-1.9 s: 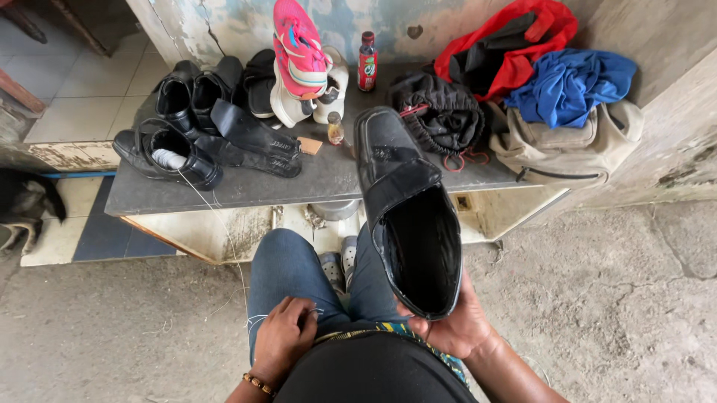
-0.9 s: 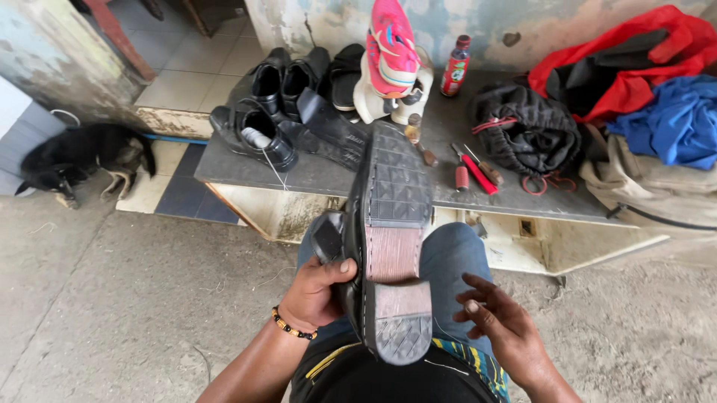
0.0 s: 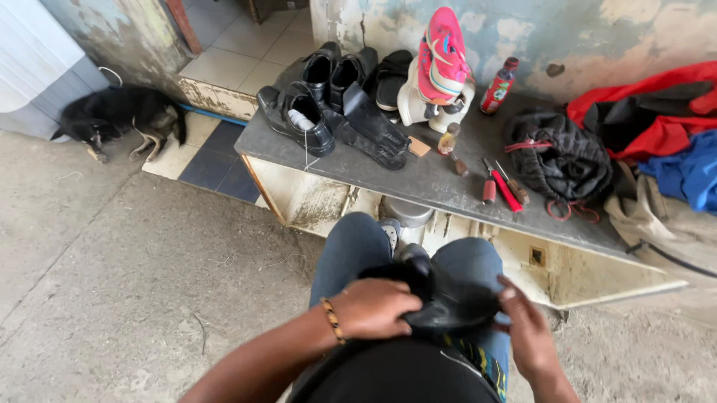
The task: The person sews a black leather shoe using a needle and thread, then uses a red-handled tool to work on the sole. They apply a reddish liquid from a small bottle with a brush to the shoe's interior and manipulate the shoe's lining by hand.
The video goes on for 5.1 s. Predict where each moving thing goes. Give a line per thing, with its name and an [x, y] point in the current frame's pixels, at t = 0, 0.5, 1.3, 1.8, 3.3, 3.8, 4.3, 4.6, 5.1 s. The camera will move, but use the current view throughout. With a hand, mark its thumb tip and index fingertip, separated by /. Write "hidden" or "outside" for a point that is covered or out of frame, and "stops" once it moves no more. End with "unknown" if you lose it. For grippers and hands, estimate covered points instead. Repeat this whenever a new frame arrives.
black leather strap shoe: [439, 298] [444, 303] [428, 294] [434, 286] [425, 306] stops
small glass bottle of amber glue: [448, 140] [448, 140] [448, 140] [448, 140] [448, 140] [452, 145] [450, 157] [438, 162] [439, 158]
small metal bottle cap: [453, 129] [453, 129] [453, 129] [453, 129] [453, 129] [453, 136] [441, 157] stops
left hand: [408, 331]/[405, 318] [437, 319]/[428, 301] [408, 287]/[434, 267] [417, 293]/[425, 270] [401, 213]/[406, 207] [403, 255]/[405, 252] stops
right hand: [509, 292]/[500, 277] [490, 306]/[495, 285] [458, 312]/[453, 283] [433, 293]/[435, 298] [486, 240]/[482, 247] [439, 149]/[456, 149] [456, 164]/[451, 149] [445, 167]/[436, 150] [442, 169]/[434, 141]

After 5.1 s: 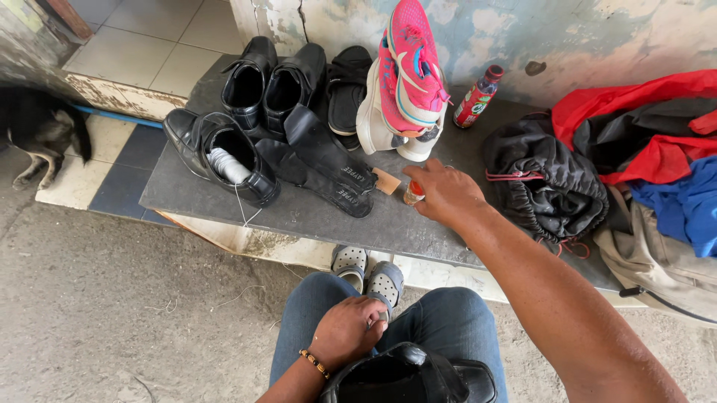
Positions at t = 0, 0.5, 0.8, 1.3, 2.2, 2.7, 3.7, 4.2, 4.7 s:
black leather strap shoe: [409, 377] [409, 377] [411, 377] [411, 341] [403, 339] [404, 350] [404, 350] [404, 350] [418, 351]
left hand: [381, 324]/[383, 317] [382, 314]/[386, 301] [401, 393]/[437, 330] [401, 321]/[391, 319] outside/[349, 396] [328, 374]/[324, 371] outside outside [398, 348]/[389, 325]
right hand: [418, 207]/[405, 169] [464, 299]/[466, 264] outside outside/[462, 351] [495, 358]/[483, 333] outside outside/[487, 373] outside/[486, 373] [500, 354]/[500, 334]

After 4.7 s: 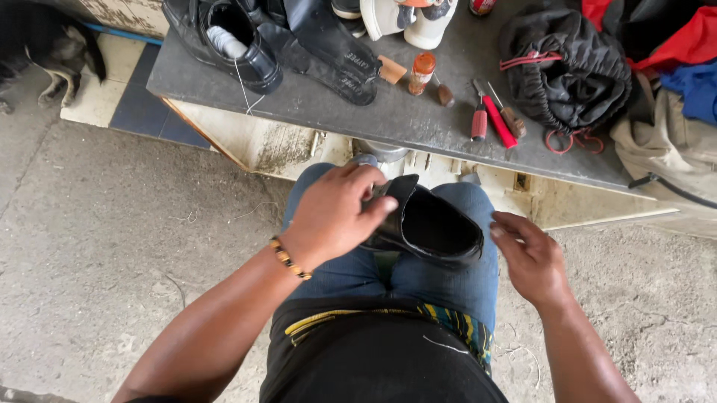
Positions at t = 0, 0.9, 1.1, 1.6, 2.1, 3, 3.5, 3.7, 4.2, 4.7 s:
black leather strap shoe: [412, 222] [397, 213] stops
spool of white thread: [226, 43] [226, 43] [226, 43] [226, 43] [226, 43] [226, 43] [228, 37] [228, 34] [229, 28] [195, 9]
left hand: [389, 202]/[383, 186] [390, 168]/[383, 141] [346, 160]/[341, 145] [339, 175]/[339, 173] [338, 180]/[337, 178] [337, 161]/[341, 165] [251, 29]/[244, 53] [247, 32]/[243, 63] [256, 19]/[232, 23] [173, 23]/[174, 2]
right hand: [494, 231]/[496, 216] [449, 167]/[450, 160] [439, 148]/[440, 136] [439, 185]/[433, 182] stops

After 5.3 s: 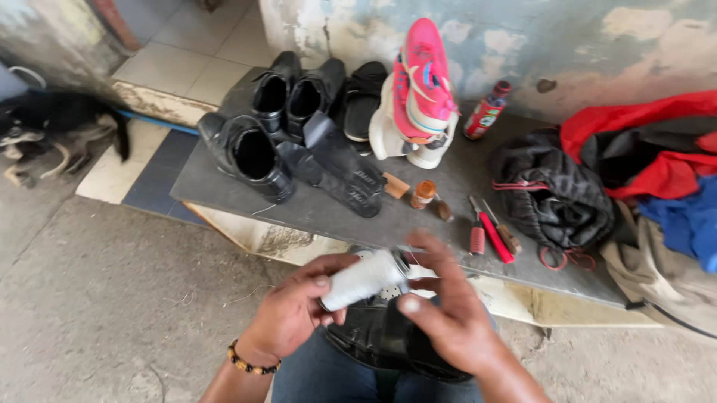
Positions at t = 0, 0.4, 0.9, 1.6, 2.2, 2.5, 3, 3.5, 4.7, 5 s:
spool of white thread: [363, 279] [375, 316] [344, 328] outside outside outside [355, 388] outside [474, 162] [474, 159]
left hand: [329, 284]/[356, 262] [345, 338]/[374, 292] [345, 351]/[331, 290] outside/[321, 392] outside outside outside/[349, 358] outside/[410, 373] [356, 312]/[352, 292] [358, 311]/[353, 291]
right hand: [404, 300]/[414, 240] [421, 302]/[363, 283] outside outside outside outside outside [438, 395]/[410, 357] [463, 157]/[489, 142] [470, 161]/[494, 142]

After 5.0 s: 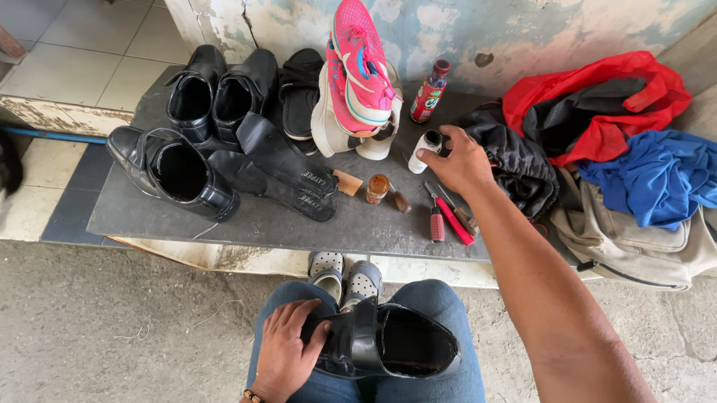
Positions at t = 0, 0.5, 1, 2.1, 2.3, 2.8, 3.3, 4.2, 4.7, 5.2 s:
small glass bottle of amber glue: [376, 188] [376, 188] [373, 206] [383, 287] [378, 283] [406, 269] [405, 275] [401, 261] [400, 254] [456, 225]
small metal bottle cap: [373, 199] [373, 199] [348, 220] hidden hidden [368, 265] [355, 265] [370, 272] [380, 279] [362, 244]
left hand: [327, 325]/[319, 305] [329, 323]/[321, 301] [334, 274]/[327, 248] [347, 260]/[351, 292] [347, 247]/[344, 284] [374, 286]/[375, 248] [342, 243]/[368, 274] [358, 270]/[377, 254] [371, 281]/[383, 273] [363, 256]/[370, 233]
right hand: [421, 152]/[442, 129] [400, 215]/[401, 189] [369, 207]/[384, 191] [370, 304]/[368, 297] [370, 308]/[371, 269] [397, 295]/[397, 254] [404, 297]/[398, 254] [392, 282]/[402, 247] [394, 275]/[402, 233] [469, 235]/[458, 206]

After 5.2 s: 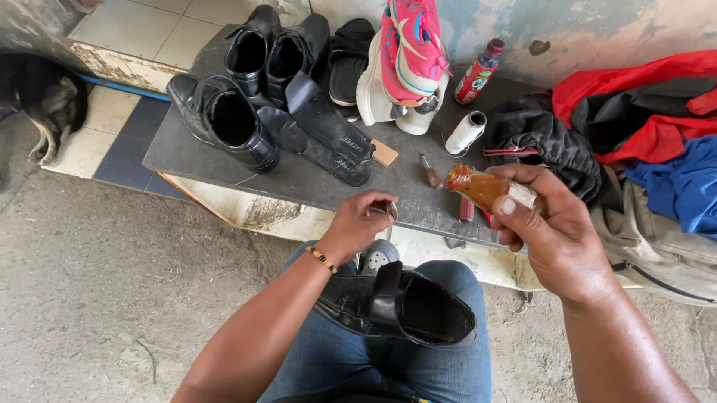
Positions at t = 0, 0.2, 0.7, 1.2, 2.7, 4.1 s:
black leather strap shoe: [395, 306] [395, 306] [395, 306] [393, 324] [386, 310] [390, 311]
small glass bottle of amber glue: [491, 191] [496, 202] [499, 235] [467, 336] [423, 324] [470, 331]
small metal bottle cap: [391, 209] [399, 199] stops
left hand: [390, 220]/[400, 201] [399, 209]/[400, 193] [401, 210]/[396, 191] [373, 318]/[380, 289] [371, 302]/[371, 276] [370, 307]/[372, 286]
right hand: [503, 200]/[495, 175] [506, 211]/[499, 188] [510, 245]/[504, 220] [473, 361]/[465, 317] [428, 330]/[407, 303] [505, 344]/[474, 315]

